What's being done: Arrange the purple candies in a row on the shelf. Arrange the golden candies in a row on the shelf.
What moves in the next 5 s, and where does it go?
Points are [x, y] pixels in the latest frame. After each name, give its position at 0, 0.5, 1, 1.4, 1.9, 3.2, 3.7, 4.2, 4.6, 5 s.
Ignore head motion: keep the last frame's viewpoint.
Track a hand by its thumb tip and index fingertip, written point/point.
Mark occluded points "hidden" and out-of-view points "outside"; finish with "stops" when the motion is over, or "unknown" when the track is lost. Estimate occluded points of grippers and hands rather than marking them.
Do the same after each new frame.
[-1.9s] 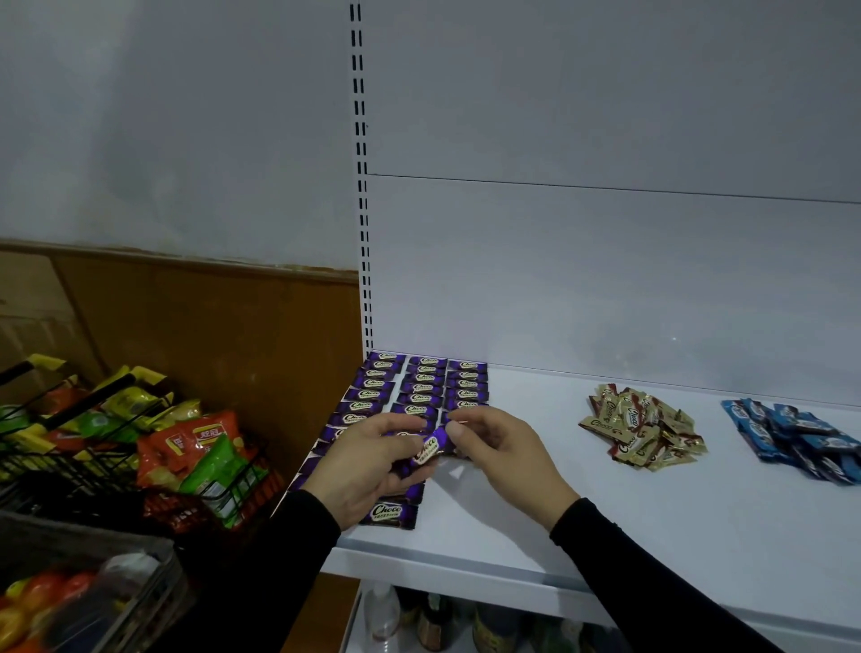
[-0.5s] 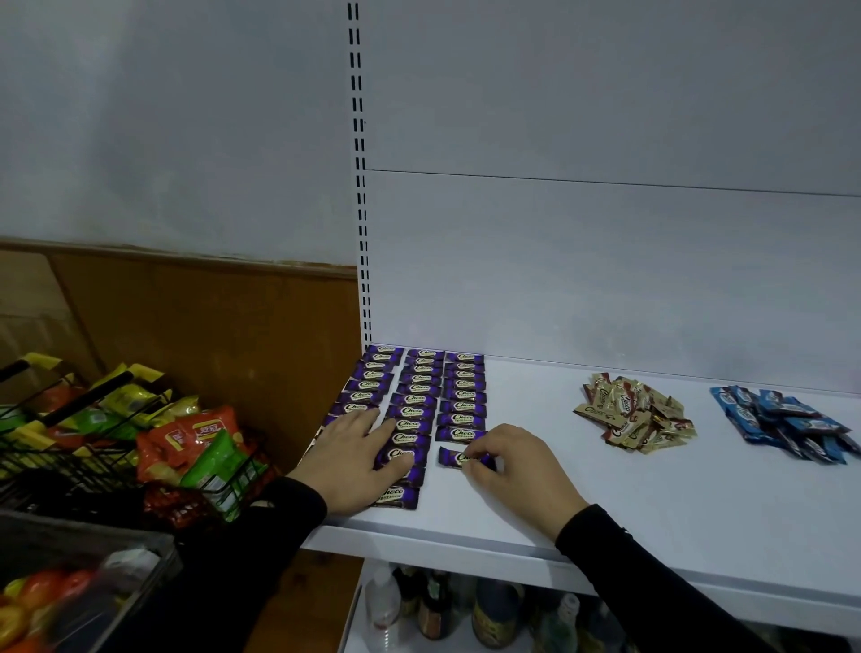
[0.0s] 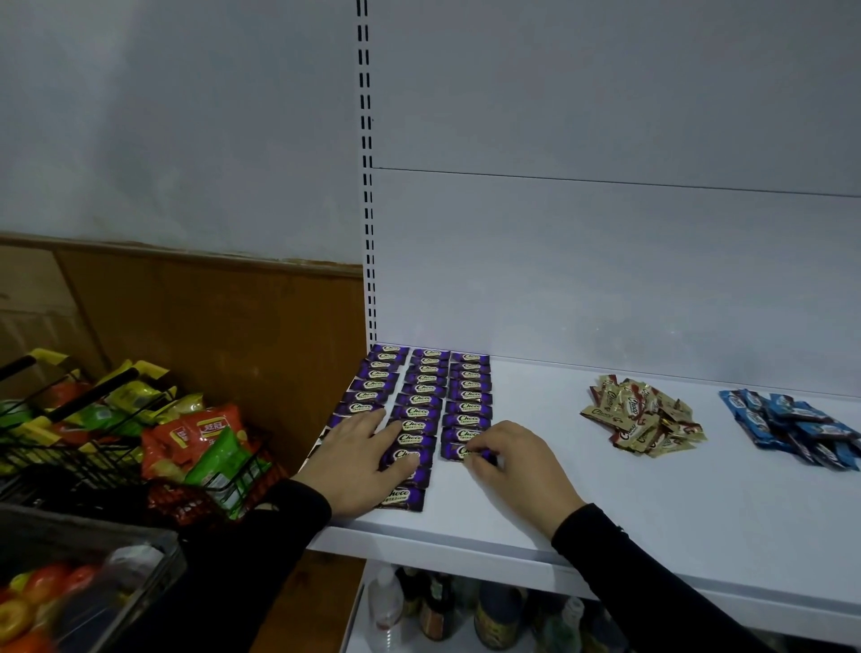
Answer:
purple Choco candy: [467, 454] [466, 453] [486, 447] [503, 442] stops
handful of golden candies: [623, 413] [623, 413] [623, 413] [636, 404] [662, 412] [617, 423] [524, 358] [483, 337] [475, 339] [469, 337]
golden Choco candy: hidden hidden hidden hidden hidden [693, 412] [618, 383] [540, 384] [535, 387] [521, 369]
left hand: [418, 455]/[400, 418] [420, 445]/[405, 406] [580, 440]/[564, 397] [680, 438]/[621, 389] [670, 436]/[662, 405] [625, 427]/[613, 414] [533, 357]/[518, 350] [489, 333]/[472, 327] [481, 335]/[462, 329] [474, 335]/[454, 329]
right hand: [469, 450]/[465, 445] [473, 448]/[476, 433] [637, 437]/[638, 413] [672, 422]/[659, 403] [700, 427]/[671, 410] [711, 406]/[703, 398] [631, 385]/[620, 372] [548, 379]/[549, 380] [548, 385]/[544, 389] [533, 366]/[530, 371]

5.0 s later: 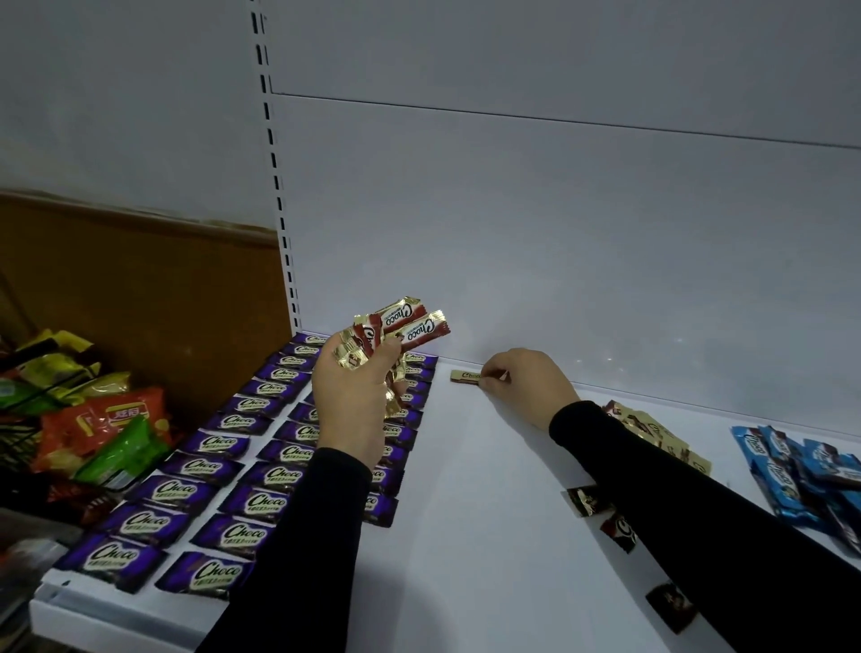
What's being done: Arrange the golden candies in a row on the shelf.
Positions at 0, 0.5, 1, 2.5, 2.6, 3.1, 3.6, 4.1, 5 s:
handful of golden candies: [389, 337] [392, 340] [419, 355] [396, 345] [395, 344] [396, 344] [397, 344] [394, 344] [416, 356]
golden Choco candy: [471, 378] [470, 371] hidden [476, 397] [479, 401] [469, 391] [482, 391] [479, 380] [478, 375]
left hand: [393, 335]/[372, 324] [400, 339]/[382, 327] [428, 358]/[416, 342] [403, 342]/[385, 330] [401, 341]/[385, 331] [402, 341]/[386, 331] [402, 340]/[385, 330] [401, 342]/[381, 332] [431, 354]/[422, 343]
right hand: [487, 377]/[483, 382] [483, 371]/[488, 378] [467, 353]/[464, 347] [496, 393]/[461, 391] [493, 392]/[465, 392] [471, 380]/[470, 391] [477, 384]/[484, 390] [489, 378]/[486, 387] [450, 355]/[448, 341]

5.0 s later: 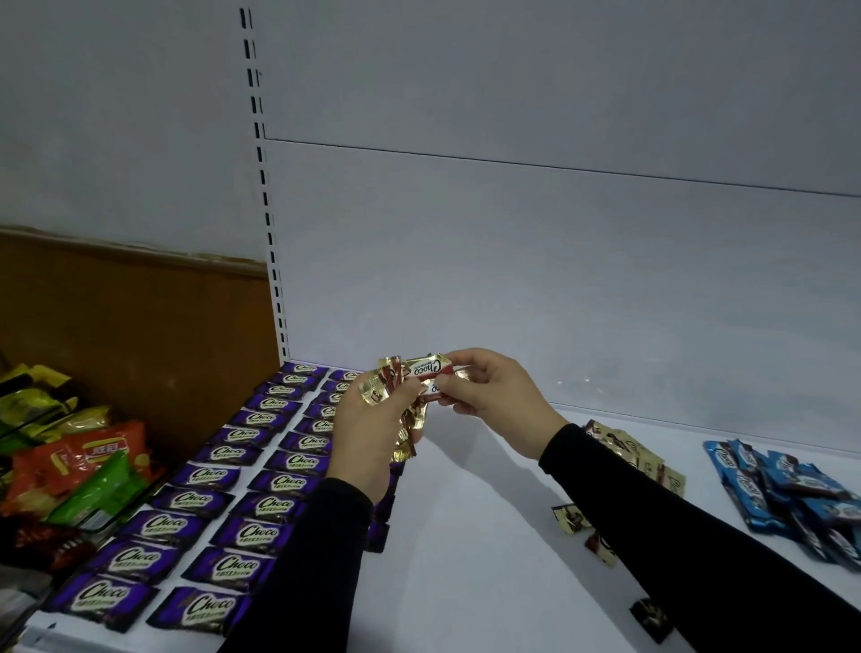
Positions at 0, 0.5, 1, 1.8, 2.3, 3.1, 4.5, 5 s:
handful of golden candies: [405, 382] [386, 381] [385, 381] [386, 380] [399, 386] [390, 386] [392, 385] [413, 399]
golden Choco candy: [443, 382] [476, 444] [460, 425] [460, 407] stops
golden Choco candy: hidden [411, 367] [411, 368] [412, 366] [427, 378] [472, 430] [459, 418] [461, 419]
left hand: [419, 379]/[411, 369] [394, 365]/[377, 367] [391, 364]/[378, 364] [395, 363]/[380, 362] [413, 379]/[403, 372] [402, 372]/[386, 367] [409, 377]/[396, 371] [437, 395]/[429, 391]
right hand: [437, 380]/[436, 366] [474, 442]/[465, 407] [472, 425]/[467, 427] [474, 407]/[477, 418] [467, 368]/[463, 374] [471, 424]/[463, 407] [470, 417]/[466, 421] [462, 399]/[463, 394]

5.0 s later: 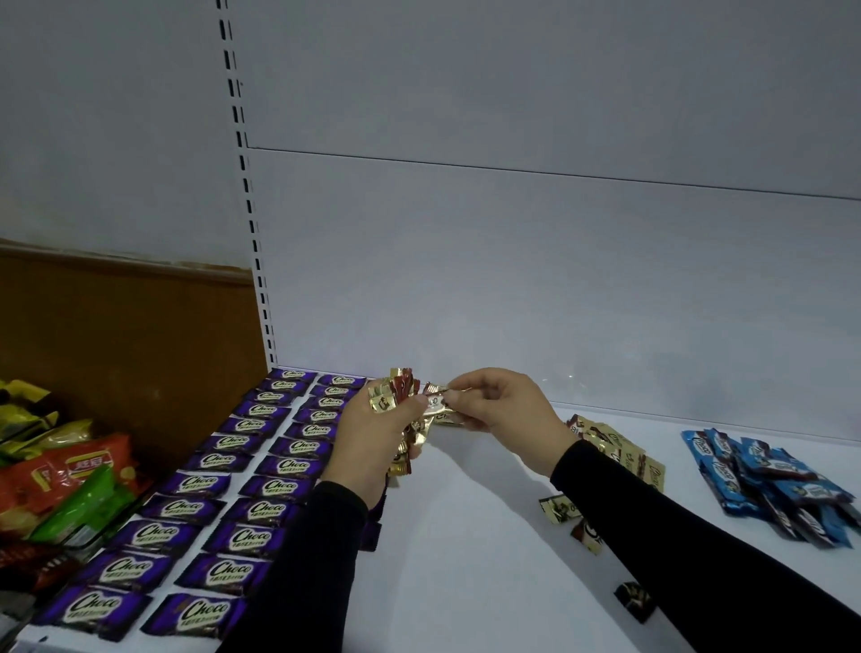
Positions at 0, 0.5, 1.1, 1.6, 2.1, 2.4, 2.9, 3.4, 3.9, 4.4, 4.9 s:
handful of golden candies: [401, 400] [354, 388] [361, 386] [363, 386] [382, 390] [414, 405] [372, 393] stops
golden Choco candy: [436, 403] [459, 442] [453, 441] [445, 431] stops
golden Choco candy: hidden hidden hidden hidden hidden [445, 411] [473, 465] [479, 503] [464, 470] [446, 450] [443, 446]
left hand: [424, 395]/[417, 392] [370, 374]/[358, 369] [374, 373]/[364, 370] [376, 372]/[363, 370] [401, 385]/[391, 378] [443, 409]/[434, 398] [402, 385]/[394, 379] stops
right hand: [449, 398]/[449, 393] [475, 436]/[484, 435] [467, 441]/[466, 446] [460, 434]/[457, 440] [455, 414]/[456, 419] [446, 399]/[449, 401] [462, 460]/[454, 443] [483, 480]/[468, 470] [474, 471]/[460, 474] [450, 451]/[444, 458] [449, 446]/[441, 448]

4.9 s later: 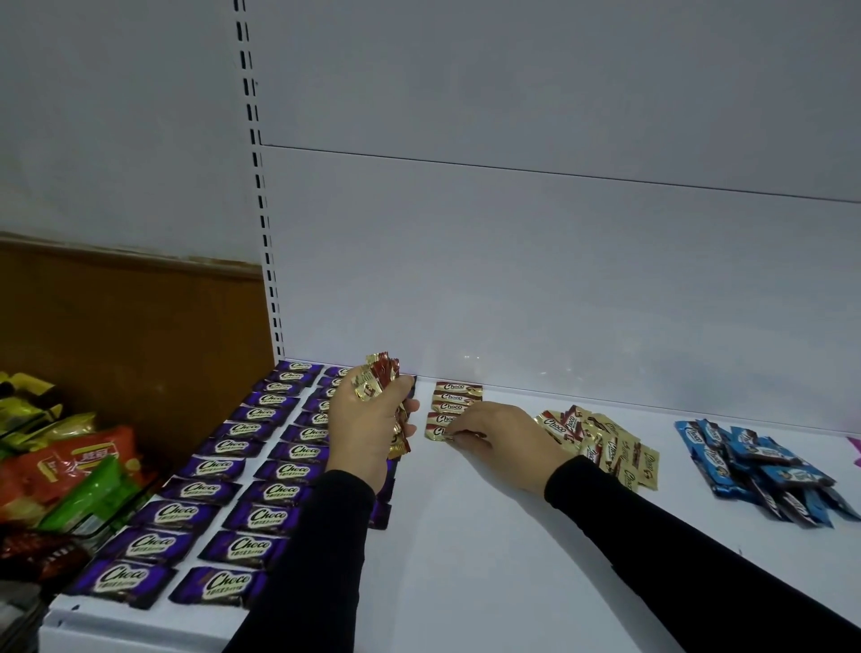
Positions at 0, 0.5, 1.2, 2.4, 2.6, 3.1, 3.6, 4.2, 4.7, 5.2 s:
handful of golden candies: [381, 382] [422, 430] [371, 478] [360, 479] [361, 479] [383, 490] [372, 491] [355, 487] stops
golden Choco candy: hidden [454, 421] [481, 475] [446, 452] [445, 451] hidden hidden [450, 460] stops
golden Choco candy: hidden hidden hidden hidden hidden [401, 480] [420, 488] [449, 488] [450, 481] [444, 471]
left hand: [408, 376]/[399, 370] [451, 433]/[445, 403] [403, 465]/[392, 453] [393, 473]/[378, 461] [391, 472]/[377, 462] [417, 496]/[410, 476] [409, 491]/[408, 479] [392, 473]/[391, 465] stops
right hand: [454, 433]/[446, 435] [466, 405]/[461, 414] [485, 453]/[477, 454] [472, 458]/[477, 470] [472, 458]/[475, 470] [413, 449]/[411, 457] [433, 470]/[437, 458] [477, 472]/[476, 468] [457, 476]/[452, 481] [454, 470]/[452, 482]

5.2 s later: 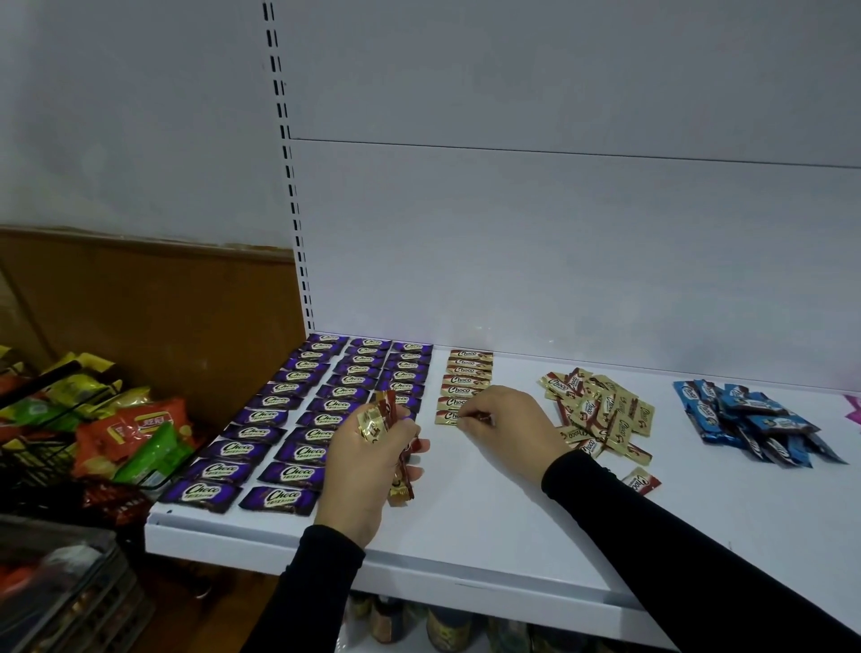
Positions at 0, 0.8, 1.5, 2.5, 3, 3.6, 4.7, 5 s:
handful of golden candies: [382, 424] [375, 422] [395, 428] [390, 426] [390, 425] [411, 432] [384, 427] [386, 428]
golden Choco candy: hidden [408, 443] [488, 441] [456, 436] stops
golden Choco candy: hidden hidden hidden hidden hidden [425, 424] [471, 461] [459, 456]
left hand: [413, 416]/[409, 409] [403, 424]/[419, 419] [425, 421]/[414, 418] [423, 419]/[412, 414] [423, 418]/[412, 414] [441, 435]/[430, 412] [414, 411]/[402, 406] [416, 411]/[405, 407]
right hand: [465, 417]/[464, 429] [413, 441]/[424, 429] [480, 419]/[468, 403] [466, 435]/[463, 439] [468, 430]/[465, 439] [453, 415]/[454, 423] [470, 433]/[467, 429] [474, 458]/[471, 463]

